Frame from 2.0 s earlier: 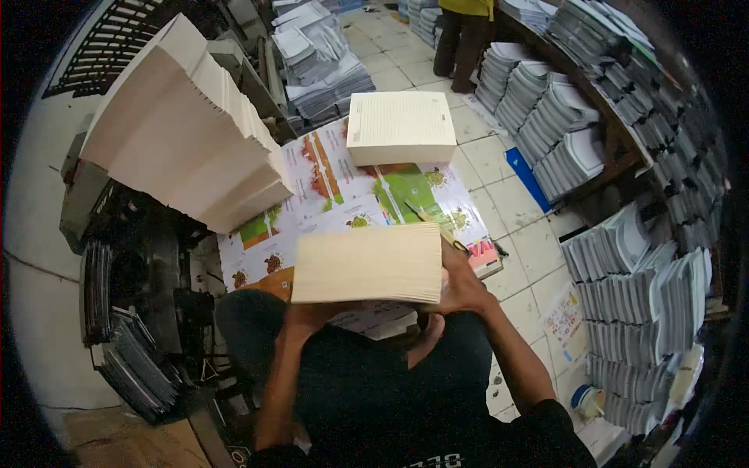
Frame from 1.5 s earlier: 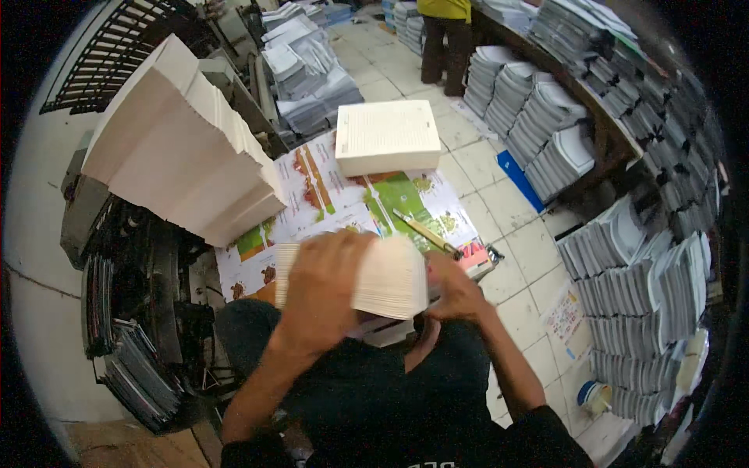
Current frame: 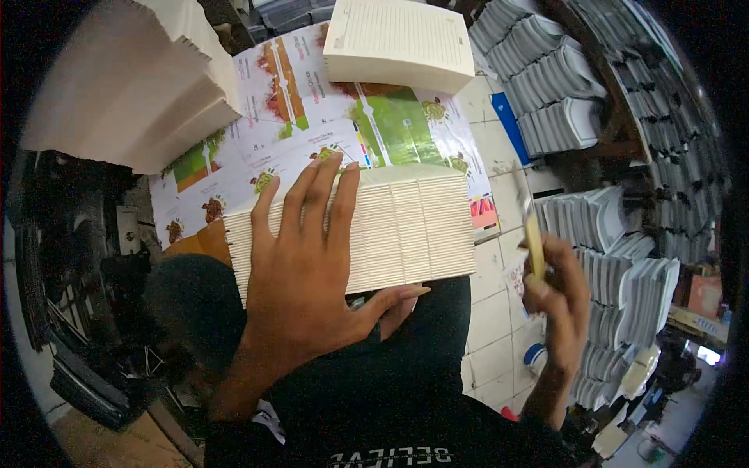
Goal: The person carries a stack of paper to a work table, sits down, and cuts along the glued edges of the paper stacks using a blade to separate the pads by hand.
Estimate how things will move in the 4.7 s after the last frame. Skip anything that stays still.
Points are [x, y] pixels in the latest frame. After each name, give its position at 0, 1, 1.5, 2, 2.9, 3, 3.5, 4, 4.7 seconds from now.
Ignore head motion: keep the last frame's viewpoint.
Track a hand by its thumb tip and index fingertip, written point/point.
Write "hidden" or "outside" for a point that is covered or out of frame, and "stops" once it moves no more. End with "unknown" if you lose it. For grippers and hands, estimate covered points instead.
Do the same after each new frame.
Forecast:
stack of cream sewn paper pads: [353, 234] [354, 242] [354, 242] [353, 241] [352, 246] [355, 247] stops
yellow-handled utility knife: [535, 243] [472, 301] [474, 295] [472, 293] [469, 286] [466, 280] [469, 276] [496, 244] [477, 272]
left hand: [400, 289]/[349, 167] [388, 291]/[348, 182] [388, 294]/[348, 184] [387, 295]/[350, 184] [390, 299]/[351, 191] [389, 300]/[353, 192] [387, 300]/[349, 190] [401, 305]/[354, 210] [389, 307]/[355, 200]
right hand: [524, 275]/[526, 239] [496, 329]/[477, 290] [488, 322]/[481, 281] [487, 323]/[477, 281] [481, 316]/[477, 273] [479, 310]/[474, 268] [485, 304]/[478, 264] [497, 279]/[499, 238] [490, 301]/[486, 259]

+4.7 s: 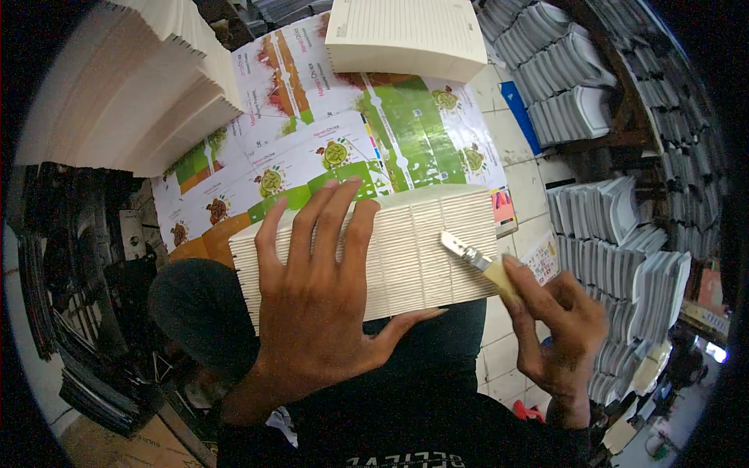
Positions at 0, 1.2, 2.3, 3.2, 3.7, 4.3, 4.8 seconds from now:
yellow-handled utility knife: [496, 274] [473, 250] [533, 274] [448, 318] [448, 300] [442, 306] [441, 287]
left hand: [404, 310]/[365, 199] [410, 310]/[363, 206] [358, 288]/[302, 176] [335, 280]/[291, 201] stops
right hand: [509, 303]/[506, 260] [492, 286]/[485, 238] [528, 287]/[538, 249] [462, 340]/[433, 303] [454, 330]/[429, 288] [459, 333]/[430, 293] [455, 313]/[423, 273]

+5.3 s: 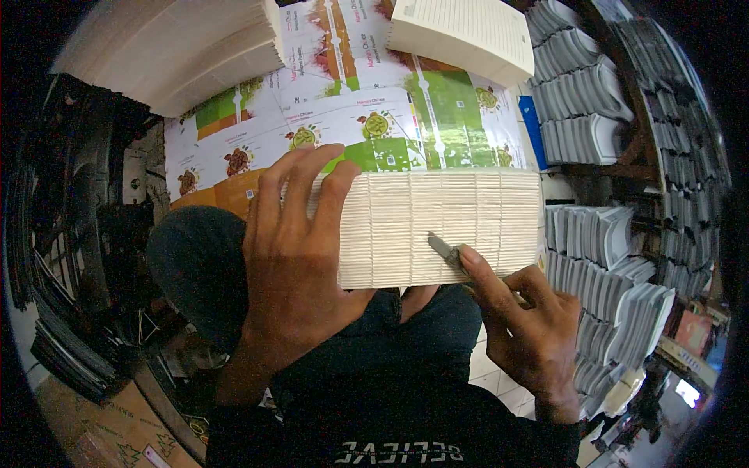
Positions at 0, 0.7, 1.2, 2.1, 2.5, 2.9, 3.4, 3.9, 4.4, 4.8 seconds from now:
stack of cream sewn paper pads: [406, 229] [410, 229] [406, 230] [402, 230] [404, 230] [406, 224] [403, 207] [405, 205] stops
yellow-handled utility knife: [470, 271] [473, 262] [474, 251] [470, 237] [471, 235] [474, 223] [468, 266] [435, 288] [435, 287] [435, 271]
left hand: [359, 250]/[349, 161] [366, 248]/[351, 161] [364, 250]/[350, 165] [361, 247]/[346, 167] [361, 251]/[348, 168] [365, 248]/[350, 162] [367, 242]/[325, 140] [359, 247]/[321, 143] stops
right hand: [479, 299]/[463, 254] [485, 290]/[467, 244] [488, 279]/[469, 229] [490, 264]/[467, 215] [486, 265]/[463, 214] [495, 256]/[481, 202] [472, 307]/[452, 245] [443, 304]/[414, 265] [448, 301]/[415, 262] [449, 291]/[410, 257]

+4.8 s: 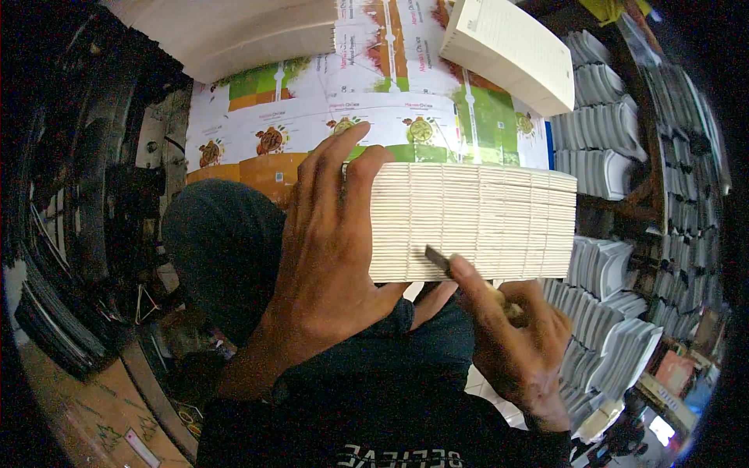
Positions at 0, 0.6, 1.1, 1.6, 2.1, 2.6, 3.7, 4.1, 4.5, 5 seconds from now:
yellow-handled utility knife: [470, 284] [469, 288] [470, 274] [465, 274] [485, 244] [467, 258] [471, 244] [469, 216] [469, 231] [463, 232]
right hand: [477, 304]/[455, 268] [482, 319]/[458, 260] [484, 299]/[464, 247] [481, 300]/[453, 250] [480, 292]/[472, 226] [482, 291]/[454, 234] [486, 277]/[461, 220] [487, 256]/[463, 194] [487, 268]/[458, 203] [468, 282]/[457, 195]

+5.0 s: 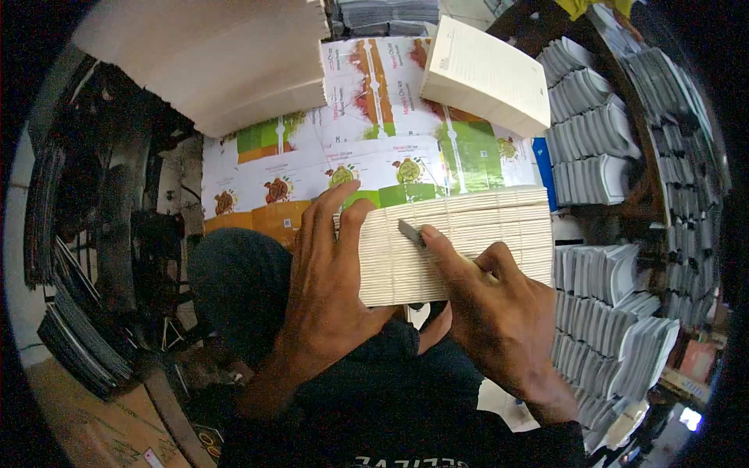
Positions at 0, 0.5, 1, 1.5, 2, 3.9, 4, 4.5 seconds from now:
stack of cream sewn paper pads: [442, 247] [439, 249] [479, 250] [461, 243] [462, 255] [450, 253] [448, 247] [440, 257]
yellow-handled utility knife: [442, 259] [501, 243] [536, 194] hidden hidden hidden hidden hidden
left hand: [391, 281]/[369, 197] [395, 282]/[367, 197] [422, 295]/[405, 164] [422, 271]/[436, 180] [406, 284]/[452, 179] [363, 310]/[374, 205] [361, 297]/[335, 196] [413, 295]/[388, 155]
right hand: [455, 303]/[430, 228] [511, 268]/[499, 217] [531, 175]/[524, 172] [451, 321]/[447, 295] [449, 314]/[457, 307] [490, 286]/[539, 182] [493, 281]/[529, 189] [488, 261]/[513, 199]

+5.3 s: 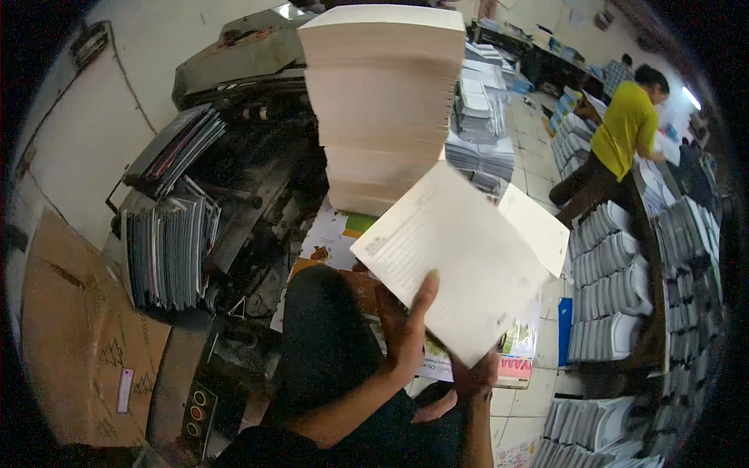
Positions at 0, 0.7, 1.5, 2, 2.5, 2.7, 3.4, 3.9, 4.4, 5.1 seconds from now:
stack of cream sewn paper pads: [451, 263] [357, 237] [345, 237] stops
stack of cream sewn paper pads: [538, 227] [538, 227] [535, 241] [533, 245] [504, 314] [488, 339] [480, 337] [486, 345] [490, 334] [490, 345]
yellow-handled utility knife: hidden [519, 321] [524, 340] [525, 347] [525, 347] [525, 347] [525, 347] hidden hidden hidden
left hand: [438, 286]/[411, 269] [401, 325]/[404, 311] [489, 216]/[464, 226] [481, 237]/[473, 249] [435, 266]/[442, 260] [419, 283]/[424, 255] [453, 353]/[443, 282] [454, 359]/[451, 279] [447, 350]/[448, 284] [430, 350]/[446, 296]
right hand: [471, 339]/[472, 317] [384, 258]/[387, 259] [505, 346]/[515, 350] [559, 257]/[546, 259] [529, 346]/[514, 326] [488, 366]/[491, 327] [448, 368]/[474, 342] [451, 380]/[466, 364] [454, 380]/[470, 363] [456, 383]/[473, 366]

